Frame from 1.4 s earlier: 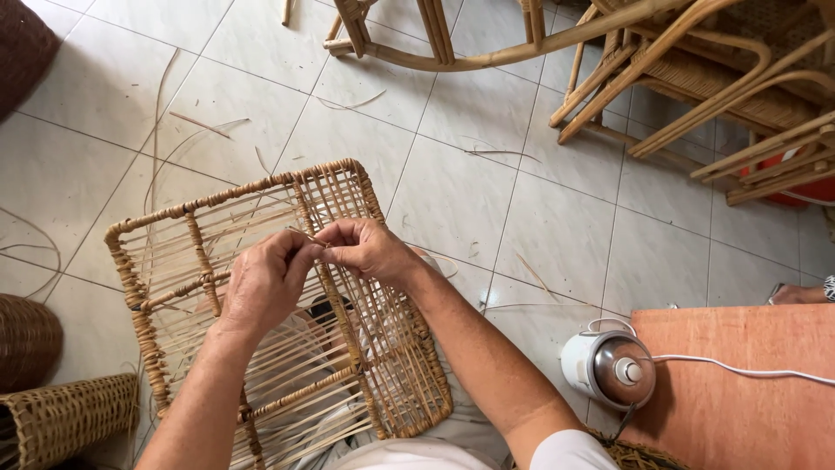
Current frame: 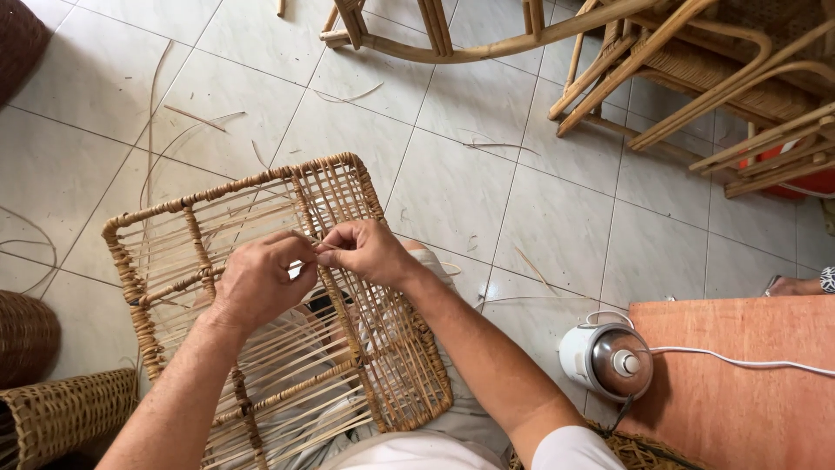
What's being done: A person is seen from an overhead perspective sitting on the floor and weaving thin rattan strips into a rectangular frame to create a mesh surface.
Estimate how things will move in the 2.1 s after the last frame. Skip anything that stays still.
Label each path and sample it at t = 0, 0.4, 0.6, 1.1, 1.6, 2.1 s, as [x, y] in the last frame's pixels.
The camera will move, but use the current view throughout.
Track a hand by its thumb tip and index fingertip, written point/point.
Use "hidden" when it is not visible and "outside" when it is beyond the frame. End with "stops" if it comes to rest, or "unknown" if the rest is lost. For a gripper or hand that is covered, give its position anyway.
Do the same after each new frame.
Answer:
left hand: [313, 264]/[307, 263] [315, 270]/[311, 263] [309, 266]/[311, 256] [313, 254]/[316, 249] [315, 242]/[312, 243] [317, 244]/[318, 241]
right hand: [317, 262]/[321, 257] [321, 258]/[322, 260] [324, 256]/[324, 259] [322, 247]/[329, 250] [313, 249]/[325, 239] [321, 244]/[324, 230]

